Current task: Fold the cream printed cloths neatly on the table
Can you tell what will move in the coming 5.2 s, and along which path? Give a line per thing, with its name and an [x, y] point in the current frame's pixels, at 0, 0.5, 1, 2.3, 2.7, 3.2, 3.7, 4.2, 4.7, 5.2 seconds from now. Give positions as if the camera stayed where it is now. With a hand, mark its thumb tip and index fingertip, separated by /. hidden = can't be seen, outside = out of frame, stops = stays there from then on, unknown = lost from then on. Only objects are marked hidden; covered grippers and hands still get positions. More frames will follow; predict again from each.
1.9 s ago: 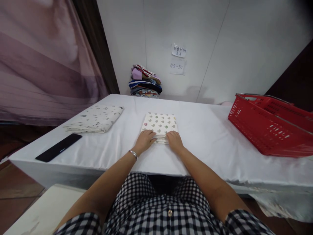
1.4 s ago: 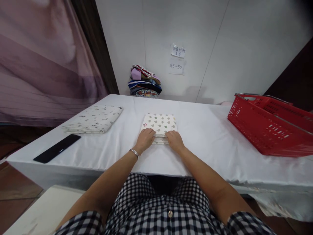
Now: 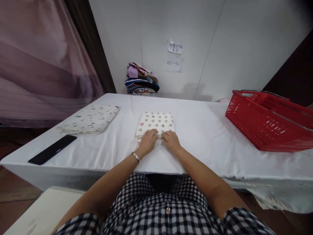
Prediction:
left hand: [155, 138]/[158, 139] [156, 136]/[158, 138] [149, 138]/[153, 133] [149, 138]/[152, 137] [149, 139]/[152, 138] [147, 139]/[150, 136] [136, 138]/[135, 136] [141, 136]/[141, 136] [142, 137]/[142, 138] [135, 135]/[138, 139]
right hand: [163, 138]/[161, 136] [164, 137]/[161, 135] [165, 138]/[162, 135] [159, 138]/[156, 136] [156, 139]/[154, 137] [154, 139]/[153, 138] stops

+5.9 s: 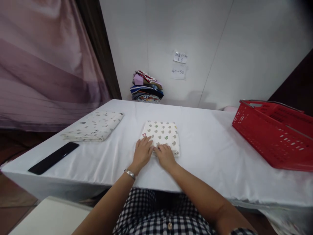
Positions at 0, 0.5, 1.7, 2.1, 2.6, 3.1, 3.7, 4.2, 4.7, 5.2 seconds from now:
left hand: [151, 147]/[153, 142] [152, 150]/[154, 143] [155, 154]/[156, 150] [158, 154]/[161, 149] [158, 154]/[160, 150] [156, 154]/[160, 151] [156, 153]/[159, 152] stops
right hand: [158, 153]/[154, 148] [164, 158]/[159, 151] [170, 159]/[163, 151] [169, 155]/[164, 150] [169, 154]/[164, 151] [168, 154]/[165, 151] stops

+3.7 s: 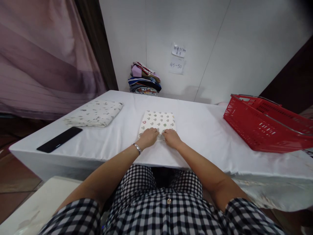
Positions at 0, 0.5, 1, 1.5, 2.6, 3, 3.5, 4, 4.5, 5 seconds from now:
folded cream cloth with mushroom print: [158, 125] [158, 125] [158, 125] [158, 124] [158, 125] [159, 124] [164, 127] stops
left hand: [155, 137]/[158, 137] [157, 137]/[157, 137] [156, 135]/[158, 136] [156, 135]/[157, 135] [157, 139]/[157, 138] [154, 140]/[152, 138] [168, 144]/[170, 143] [155, 129]/[155, 131] [151, 125]/[150, 122] [153, 129]/[153, 126]
right hand: [166, 137]/[163, 137] [165, 137]/[164, 137] [165, 136]/[163, 136] [166, 137]/[163, 135] [163, 142]/[160, 136] [166, 140]/[162, 138] [179, 141]/[172, 137] [174, 144]/[167, 138] stops

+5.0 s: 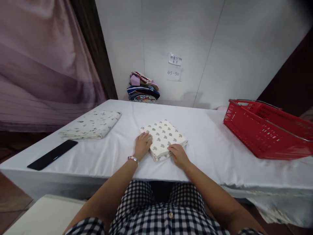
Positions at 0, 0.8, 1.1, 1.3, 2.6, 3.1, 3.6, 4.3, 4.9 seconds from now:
left hand: [151, 139]/[152, 136] [160, 160]/[163, 157] [166, 155]/[166, 148] [167, 159]/[168, 149] [144, 131]/[140, 128] [144, 136]/[140, 131] [158, 146]/[160, 142] [139, 136]/[139, 130] [147, 146]/[147, 144]
right hand: [174, 153]/[166, 149] [174, 153]/[167, 149] [174, 154]/[166, 149] [175, 149]/[168, 144] [179, 140]/[180, 133] [179, 138]/[178, 132] [172, 149]/[169, 143] [162, 165]/[157, 157] [186, 151]/[181, 146]

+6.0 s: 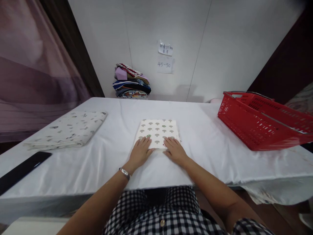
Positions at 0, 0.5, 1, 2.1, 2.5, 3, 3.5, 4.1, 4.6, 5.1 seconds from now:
folded cream cloth with mushroom print: [158, 133] [158, 133] [158, 133] [158, 133] [158, 133] [158, 133] [158, 135] [153, 138] [152, 138] [153, 146]
left hand: [154, 148]/[153, 141] [151, 143]/[150, 136] [152, 136]/[150, 131] [155, 127]/[152, 121] [155, 127]/[152, 122] [152, 130]/[150, 124] [140, 141]/[136, 137] [130, 132]/[126, 130] [134, 136]/[126, 131] unknown
right hand: [164, 152]/[163, 142] [157, 141]/[158, 133] [160, 134]/[165, 127] [160, 126]/[165, 121] [160, 126]/[165, 120] unknown

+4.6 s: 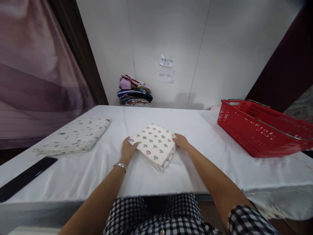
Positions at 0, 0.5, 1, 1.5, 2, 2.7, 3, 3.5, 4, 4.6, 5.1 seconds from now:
folded cream cloth with mushroom print: [154, 144] [155, 152] [153, 142] stops
right hand: [174, 138]/[175, 134] [175, 151]/[177, 146] [169, 146]/[173, 138] [167, 143]/[170, 135] [161, 143]/[164, 135] [172, 153]/[170, 151] [169, 157]/[166, 154] [167, 156]/[165, 155] [167, 157]/[165, 155] [168, 156]/[165, 157] [165, 157]/[164, 155]

